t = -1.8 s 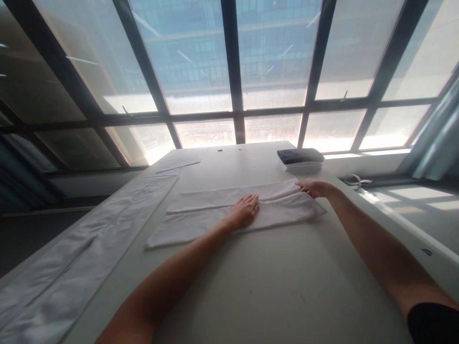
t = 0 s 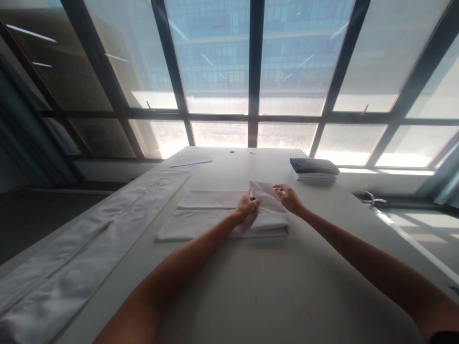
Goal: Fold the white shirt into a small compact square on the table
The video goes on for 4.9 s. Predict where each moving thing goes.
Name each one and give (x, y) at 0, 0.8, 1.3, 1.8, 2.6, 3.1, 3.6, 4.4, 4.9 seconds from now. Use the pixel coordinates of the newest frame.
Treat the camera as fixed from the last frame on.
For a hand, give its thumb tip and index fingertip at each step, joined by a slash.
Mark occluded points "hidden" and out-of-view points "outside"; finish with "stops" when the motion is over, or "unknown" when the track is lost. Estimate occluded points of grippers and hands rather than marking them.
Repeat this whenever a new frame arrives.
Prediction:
left hand: (262, 202)/(260, 191) (267, 229)/(273, 208) (256, 226)/(266, 220) (273, 207)/(277, 202) (259, 194)/(259, 192) (248, 187)/(251, 180) (264, 200)/(266, 195) (258, 198)/(258, 191) (258, 197)/(257, 190)
right hand: (277, 189)/(273, 188) (277, 231)/(263, 219) (283, 234)/(266, 219) (271, 185)/(266, 184) (269, 196)/(266, 192) (253, 236)/(252, 214) (256, 232)/(253, 230) (278, 186)/(277, 185) (265, 222)/(262, 207)

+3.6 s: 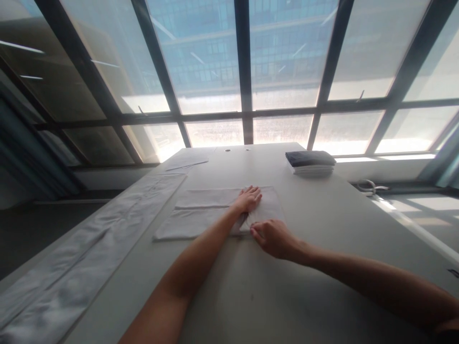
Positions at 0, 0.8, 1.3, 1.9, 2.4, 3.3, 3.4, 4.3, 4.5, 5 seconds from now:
white shirt: (221, 208) (221, 208) (221, 208) (219, 208) (219, 210) (223, 213) (223, 213) (227, 215) (227, 213) (235, 211)
left hand: (261, 197)/(263, 191) (254, 195)/(254, 188) (254, 194)/(253, 187) (237, 189)/(237, 184) (241, 191)/(239, 185) (201, 202)/(201, 195) (195, 203)/(194, 197) (190, 210)/(182, 212) (187, 210)/(186, 209) (207, 190)/(210, 184)
right hand: (252, 229)/(249, 227) (274, 181)/(273, 181) (262, 219)/(258, 204) (251, 200)/(254, 190) (243, 200)/(242, 192) (245, 203)/(247, 194) (246, 202)/(248, 193) (256, 199)/(254, 193) stops

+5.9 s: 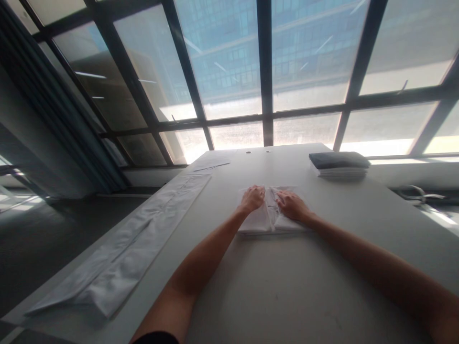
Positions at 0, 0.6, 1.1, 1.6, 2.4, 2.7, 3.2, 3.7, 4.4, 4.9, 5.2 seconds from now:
left hand: (265, 193)/(266, 196) (273, 220)/(271, 207) (269, 246)/(275, 222) (269, 244)/(276, 223) (269, 235)/(273, 218) (268, 232)/(273, 219) (270, 215)/(272, 205) (267, 196)/(266, 190) (268, 199)/(268, 192) (269, 201)/(268, 194) (270, 208)/(269, 199)
right hand: (277, 200)/(275, 193) (277, 198)/(272, 190) (236, 207)/(231, 200) (244, 188)/(244, 182) (277, 235)/(268, 216) (286, 227)/(271, 217) (279, 228)/(271, 213) (267, 195)/(267, 188) (304, 197)/(304, 195) (294, 194)/(293, 192) (282, 188)/(281, 186)

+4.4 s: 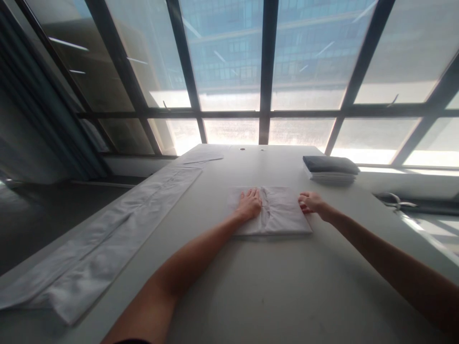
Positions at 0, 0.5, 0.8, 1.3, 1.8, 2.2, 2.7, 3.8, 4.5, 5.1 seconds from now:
white shirt: (268, 210) (269, 207) (264, 204) (247, 208) (242, 210) (242, 213) (242, 211) (250, 199) (251, 203) (255, 200)
left hand: (260, 199)/(260, 191) (261, 201)/(261, 193) (261, 208)/(261, 198) (243, 206)/(246, 200) (233, 198)/(237, 202) (238, 206)/(242, 195) (234, 216)/(238, 204) (259, 201)/(262, 190) (224, 191)/(227, 189) (233, 211)/(236, 208)
right hand: (296, 199)/(295, 197) (287, 195)/(286, 194) (275, 188)/(274, 186) (244, 186)/(249, 183) (245, 188)/(242, 184) (242, 196)/(243, 188) (248, 194)/(247, 188) (256, 195)/(255, 189) (285, 193)/(282, 188) (283, 209)/(268, 206)

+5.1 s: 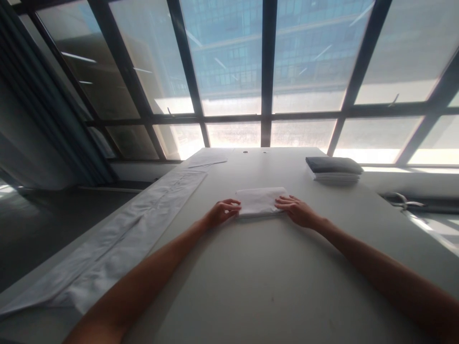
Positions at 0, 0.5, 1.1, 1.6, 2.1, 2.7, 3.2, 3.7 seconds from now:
white shirt: (260, 202) (269, 202) (270, 201) (271, 201) (273, 199) (269, 201) (266, 200) (266, 195)
left hand: (239, 212)/(242, 209) (247, 211)/(245, 211) (242, 214)/(249, 212) (237, 203)/(241, 202) (246, 196)/(255, 190) (258, 194)/(254, 189) (254, 206)/(254, 196) (259, 213)/(260, 200)
right hand: (288, 210)/(273, 207) (263, 219)/(253, 210) (255, 205)/(250, 198) (254, 212)/(246, 205) (254, 199)/(249, 200) (281, 190)/(283, 187) (287, 193)/(290, 196) (287, 189)/(283, 191)

